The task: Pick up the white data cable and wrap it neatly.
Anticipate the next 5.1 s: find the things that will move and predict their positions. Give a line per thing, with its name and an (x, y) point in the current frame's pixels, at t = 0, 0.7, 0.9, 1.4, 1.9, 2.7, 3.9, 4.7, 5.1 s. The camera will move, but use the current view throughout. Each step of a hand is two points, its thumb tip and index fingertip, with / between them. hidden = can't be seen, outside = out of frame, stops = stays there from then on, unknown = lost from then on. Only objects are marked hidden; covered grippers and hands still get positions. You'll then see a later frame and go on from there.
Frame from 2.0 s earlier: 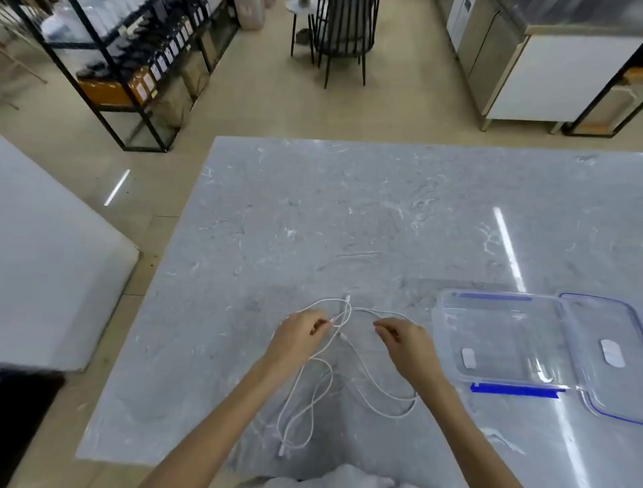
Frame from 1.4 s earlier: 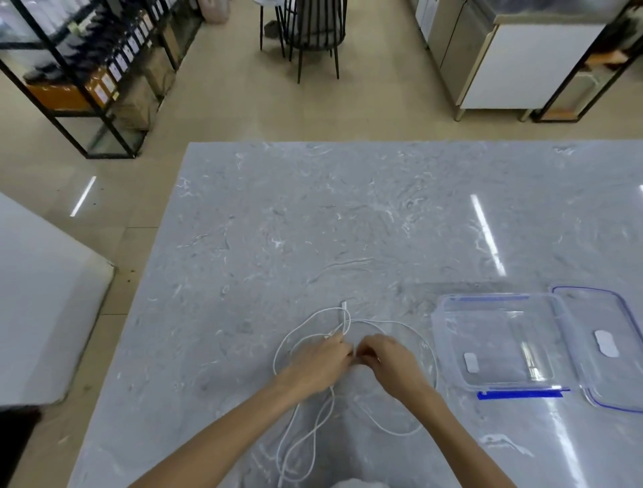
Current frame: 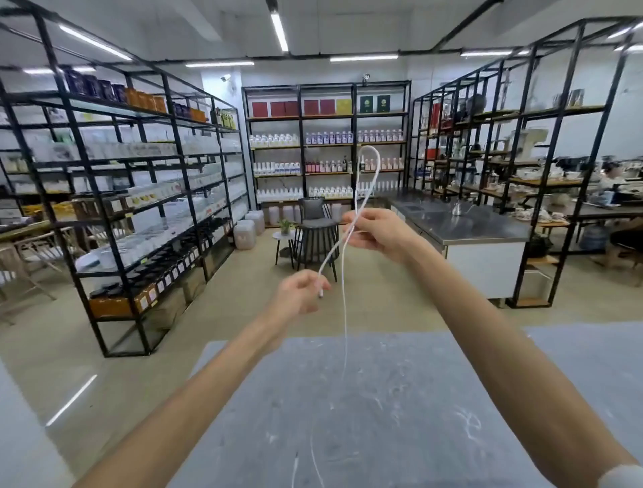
white data cable: (354, 216) (509, 265) (538, 275) (564, 275) (546, 301) (515, 258) (507, 268) (479, 252) (516, 264)
left hand: (320, 281)/(328, 289) (398, 290)/(405, 296) (487, 287)/(491, 290) (542, 269)/(556, 270) (499, 275)/(510, 294) (500, 263)/(507, 269) (480, 241)/(506, 274) (440, 220)/(478, 240) (481, 231)/(524, 267)
right hand: (350, 218)/(341, 221) (510, 238)/(503, 242) (501, 298)/(500, 306) (521, 280)/(501, 263) (530, 306)/(534, 320) (478, 237)/(473, 244) (483, 272)/(482, 284) (480, 312)/(476, 337) (483, 245)/(482, 259)

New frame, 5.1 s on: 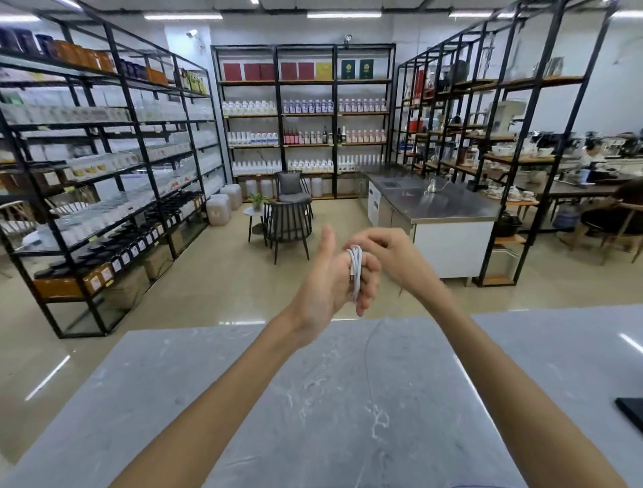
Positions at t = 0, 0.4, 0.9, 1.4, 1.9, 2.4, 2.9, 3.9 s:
white data cable: (356, 273) (340, 263) (335, 237) (361, 281) (364, 284) (325, 273) (366, 315) (370, 318)
left hand: (327, 227)/(379, 273) (330, 224)/(364, 264) (309, 200)/(350, 216) (338, 231)/(392, 281) (348, 239)/(387, 288) (309, 238)/(347, 269) (348, 265)/(390, 316) (348, 279)/(394, 325)
right hand: (354, 241)/(350, 258) (365, 292)/(375, 299) (355, 326)/(350, 342) (374, 243)/(366, 252) (373, 216)/(366, 223) (341, 361)/(333, 367) (378, 259)/(369, 268) (373, 267)/(374, 275)

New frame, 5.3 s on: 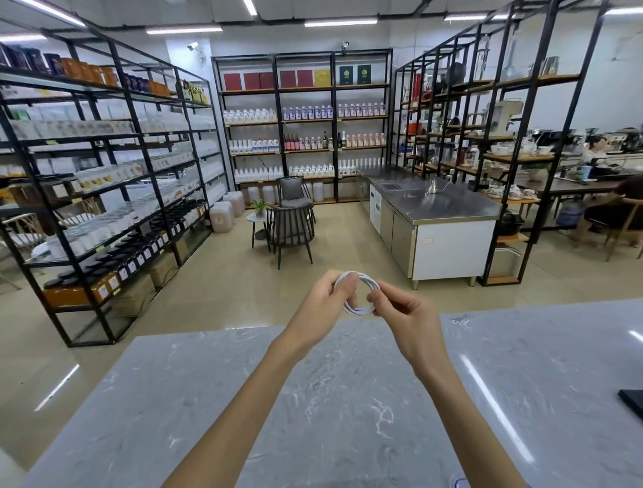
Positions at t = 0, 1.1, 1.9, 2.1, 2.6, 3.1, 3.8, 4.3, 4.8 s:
white data cable: (357, 293) (325, 309) (331, 311) (329, 305) (338, 314) (338, 308) (345, 305) (338, 313) (338, 312)
left hand: (356, 272)/(358, 292) (326, 315)/(326, 308) (320, 313)/(330, 312) (312, 316)/(319, 311) (297, 307)/(309, 313) (322, 292)/(328, 301) (322, 294)/(336, 293) (341, 307)/(333, 284) (334, 304)/(341, 305)
right hand: (375, 292)/(365, 280) (337, 295)/(344, 306) (342, 298)/(350, 317) (338, 295)/(337, 314) (348, 299)/(349, 313) (349, 297)/(353, 304) (355, 291)/(352, 292) (347, 296)/(341, 295) (347, 294)/(339, 293)

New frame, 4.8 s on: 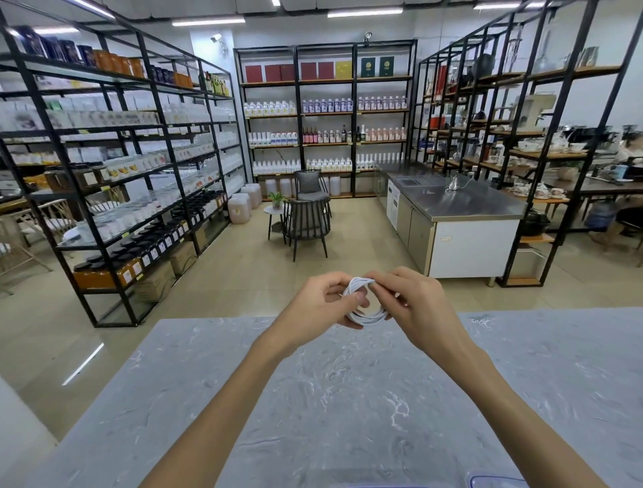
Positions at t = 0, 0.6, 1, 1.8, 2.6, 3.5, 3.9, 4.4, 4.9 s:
white data cable: (365, 301) (384, 279) (381, 278) (364, 289) (347, 294) (363, 305) (358, 305) (351, 293) (355, 291)
left hand: (361, 293)/(367, 294) (354, 296)/(357, 288) (357, 282)/(373, 283) (352, 277)/(363, 267) (335, 269)/(354, 271) (351, 279)/(371, 285) (347, 280)/(364, 287) (336, 276)/(355, 271) (340, 279)/(359, 265)
right hand: (374, 283)/(366, 282) (400, 259)/(385, 254) (396, 263)/(386, 257) (372, 275)/(361, 270) (360, 295)/(346, 278) (365, 307)/(355, 297) (362, 313)/(351, 293) (361, 299)/(369, 268) (353, 302)/(357, 267)

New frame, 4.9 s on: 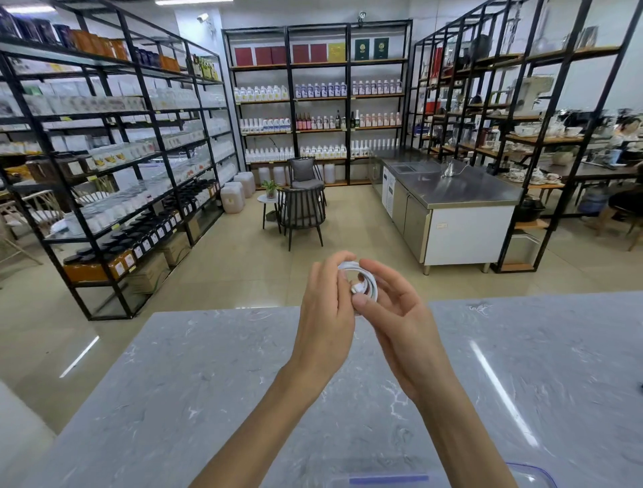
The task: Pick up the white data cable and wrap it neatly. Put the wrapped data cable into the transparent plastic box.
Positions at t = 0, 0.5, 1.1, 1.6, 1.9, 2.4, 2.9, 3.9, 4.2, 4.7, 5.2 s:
white data cable: (357, 285) (348, 281) (357, 294) (371, 307) (375, 307) (380, 319) (372, 316) (376, 483) outside outside outside
left hand: (340, 272)/(360, 256) (337, 258)/(353, 256) (350, 276)/(361, 265) (361, 291)/(371, 279) (368, 291)/(370, 271) (371, 317)/(373, 298) (369, 318)/(361, 283) (333, 456)/(336, 440) outside outside outside
right hand: (354, 296)/(358, 260) (373, 282)/(358, 283) (365, 302)/(376, 277) (378, 310)/(369, 294) (383, 311)/(370, 297) (387, 324)/(374, 314) (384, 309)/(371, 298) (391, 482)/(376, 464) outside outside outside

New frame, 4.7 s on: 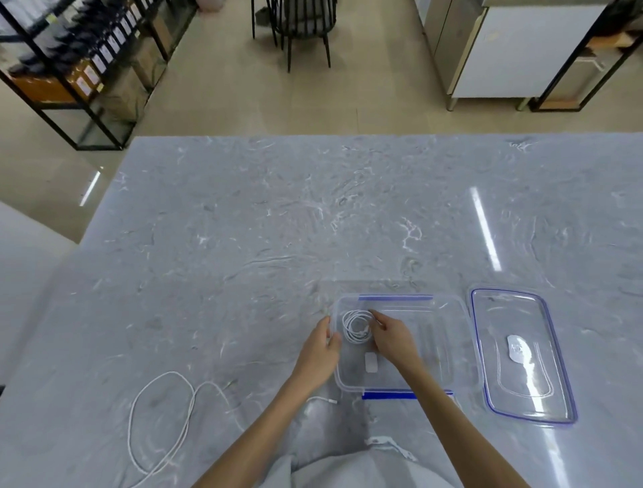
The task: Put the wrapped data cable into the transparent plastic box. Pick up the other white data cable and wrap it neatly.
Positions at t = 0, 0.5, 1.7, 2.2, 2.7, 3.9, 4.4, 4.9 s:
white data cable: (190, 413) (190, 413) (178, 423) (228, 418) hidden outside hidden hidden
left hand: (336, 332)/(330, 315) (337, 331)/(333, 317) (181, 457)/(188, 458) (263, 369)/(281, 364) outside outside outside outside
right hand: (372, 318)/(367, 313) (376, 325)/(364, 327) (317, 414)/(307, 401) (267, 347)/(270, 340) outside (458, 19)/(415, 58) outside unknown

